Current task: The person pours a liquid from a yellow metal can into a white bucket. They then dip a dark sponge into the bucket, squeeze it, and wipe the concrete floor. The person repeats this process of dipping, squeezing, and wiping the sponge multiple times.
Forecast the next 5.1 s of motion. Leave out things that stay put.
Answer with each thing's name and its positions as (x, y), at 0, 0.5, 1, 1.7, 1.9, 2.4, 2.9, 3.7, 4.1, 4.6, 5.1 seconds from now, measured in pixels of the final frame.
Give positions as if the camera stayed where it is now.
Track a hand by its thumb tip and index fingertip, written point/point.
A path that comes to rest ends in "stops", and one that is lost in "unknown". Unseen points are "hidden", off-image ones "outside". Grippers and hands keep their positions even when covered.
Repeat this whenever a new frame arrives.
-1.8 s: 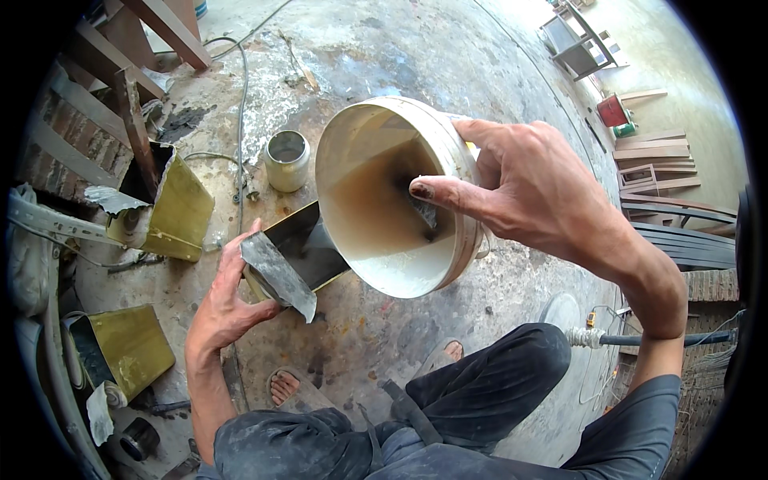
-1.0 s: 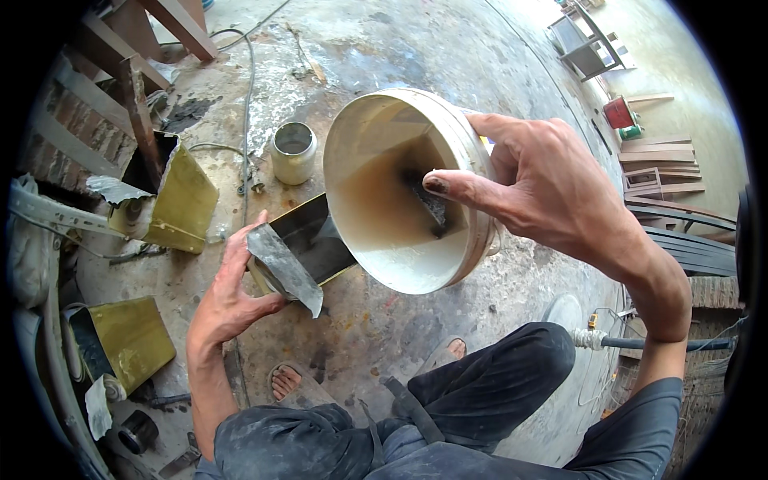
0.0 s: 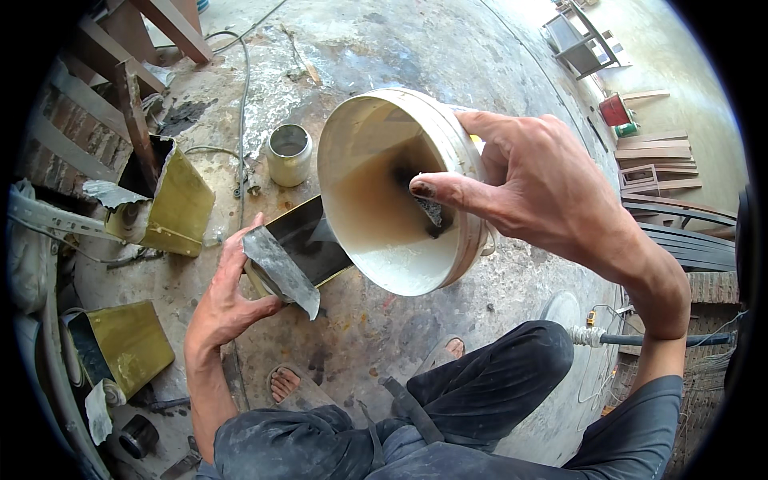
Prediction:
white plastic bucket: (404, 191) (404, 191) (405, 191) (403, 192) (404, 192) (405, 188) (430, 191) (446, 235) (464, 238) stops
dark sponge pad: (425, 198) (425, 198) (425, 198) (425, 198) (425, 198) (425, 198) (425, 198) (425, 198) (425, 198) (455, 241) (493, 237)
left hand: (276, 308)/(269, 233) (275, 307)/(268, 233) (276, 308)/(267, 230) (275, 308)/(267, 233) (275, 308)/(267, 231) (274, 307)/(265, 231) (275, 307)/(253, 227) (249, 291)/(230, 223) (209, 316)/(202, 276) (366, 400)/(365, 366) (392, 400)/(387, 368)
right hand: (431, 190)/(449, 132) (430, 193)/(451, 132) (428, 195)/(451, 132) (424, 199)/(451, 134) (425, 198)/(452, 134) (438, 176)/(458, 128) (491, 164)/(489, 170) (494, 235)/(481, 231) (490, 247)/(495, 241) (428, 232)/(427, 235) (462, 230)/(459, 228)

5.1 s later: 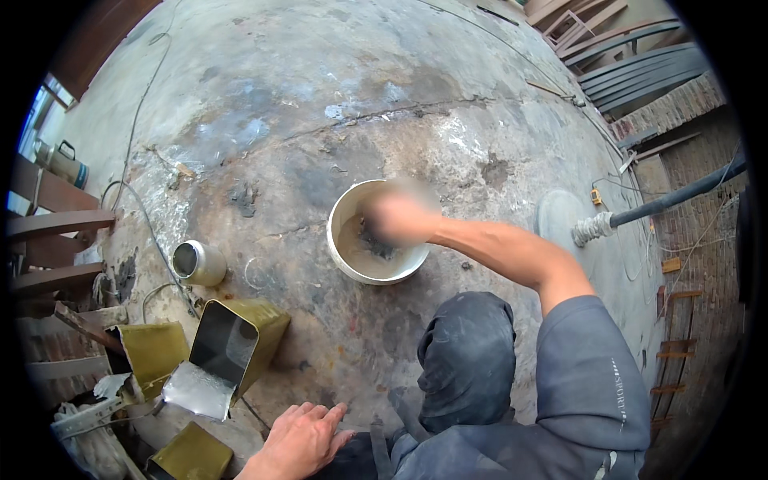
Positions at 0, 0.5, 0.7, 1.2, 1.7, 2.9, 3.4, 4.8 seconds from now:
dark sponge pad: (376, 235) (372, 216) (388, 258) (379, 263) (366, 221) (379, 202) (477, 92) hidden
left hand: (355, 435)/(343, 408) (362, 437)/(348, 409) (364, 434)/(349, 408) (362, 431)/(347, 407) (360, 432)/(347, 410) (351, 423)/(339, 406) (341, 423)/(332, 409) (348, 429)/(334, 421)
right hand: (380, 219)/(377, 217) (382, 204)/(374, 203) (380, 250)/(377, 253) (370, 270)/(368, 269) (356, 228)/(366, 240) (372, 210)/(356, 193) (455, 96)/(448, 83) (558, 59)/(555, 47)

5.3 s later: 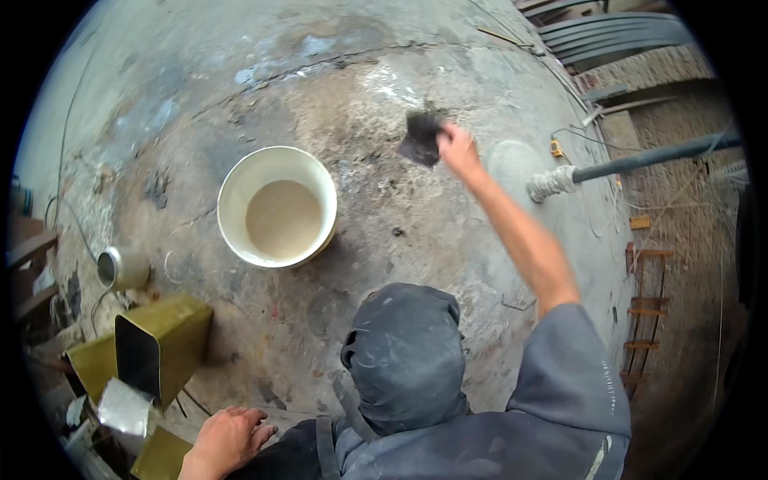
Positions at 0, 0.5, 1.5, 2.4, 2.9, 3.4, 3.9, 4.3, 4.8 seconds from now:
dark sponge pad: (421, 138) (410, 203) (219, 235) (199, 272) (174, 345) (148, 346) (165, 330) (160, 333) (151, 330)
left hand: (273, 432)/(263, 426) (271, 433)/(258, 427) (184, 400)/(171, 388) (162, 391)/(148, 375) (108, 419)/(94, 404) (123, 357)/(113, 350) (146, 338)/(122, 312) (135, 326)/(110, 310) (159, 344)/(136, 354)
right hand: (443, 138)/(438, 129) (435, 197)/(430, 185) (210, 215)/(210, 214) (180, 252)/(183, 238) (141, 322)/(141, 313) (128, 325)/(118, 309) (132, 301)/(137, 278) (136, 305)/(141, 292) (135, 307)/(138, 294)

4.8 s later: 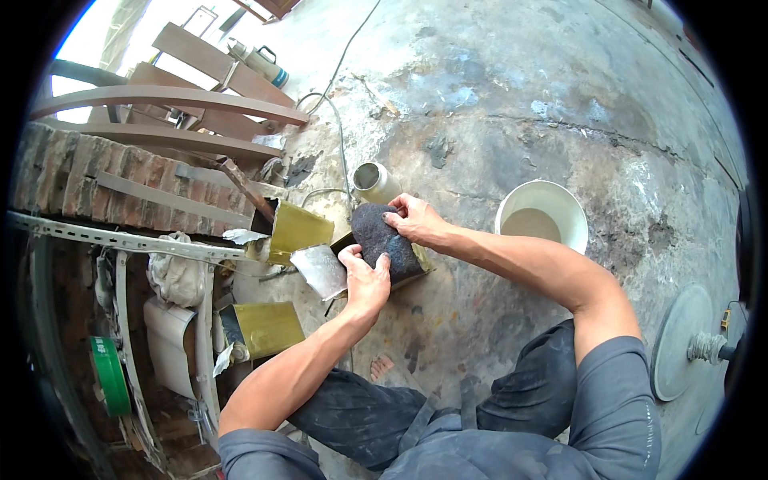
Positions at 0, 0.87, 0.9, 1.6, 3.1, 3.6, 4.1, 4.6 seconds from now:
white plastic bucket: (540, 223) (540, 223) (540, 223) (537, 223) (335, 235) (323, 239) (316, 244) (311, 245)
left hand: (384, 255)/(354, 247) (381, 258)/(369, 246) (382, 258)/(367, 247) (400, 260)/(389, 241) stops
right hand: (385, 217)/(390, 210) (397, 225)/(385, 199) (400, 224)/(389, 196) (579, 223)/(574, 213) (371, 163)/(375, 128) (360, 170)/(365, 130) (351, 173)/(360, 133) (349, 175)/(354, 139)

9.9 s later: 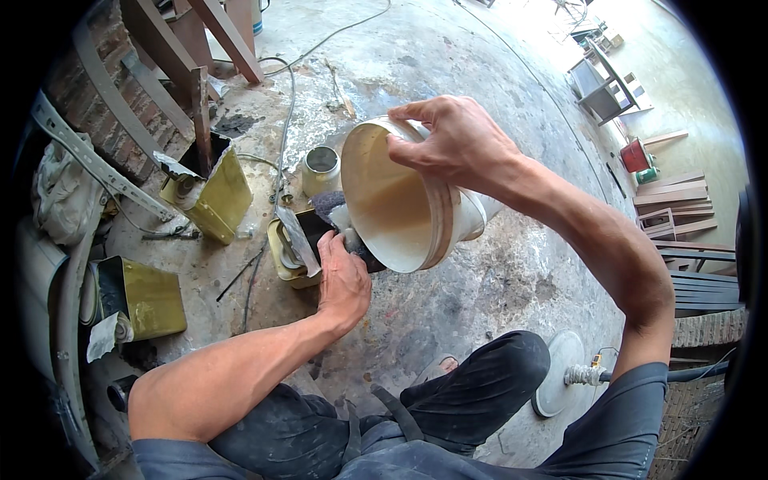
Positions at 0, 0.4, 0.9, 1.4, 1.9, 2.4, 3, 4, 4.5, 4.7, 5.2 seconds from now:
white plastic bucket: (414, 194) (413, 194) (412, 195) (409, 196) (413, 196) (425, 183) (428, 176) (411, 191) stops
right hand: (399, 144)/(406, 114) (398, 144)/(403, 113) (396, 147)/(400, 118) (389, 147)/(393, 116) (401, 146)/(401, 116) (434, 125)/(433, 100) (432, 121)/(431, 95) (400, 141)/(404, 110) (397, 144)/(404, 114) (394, 144)/(401, 111) (388, 147)/(393, 116)

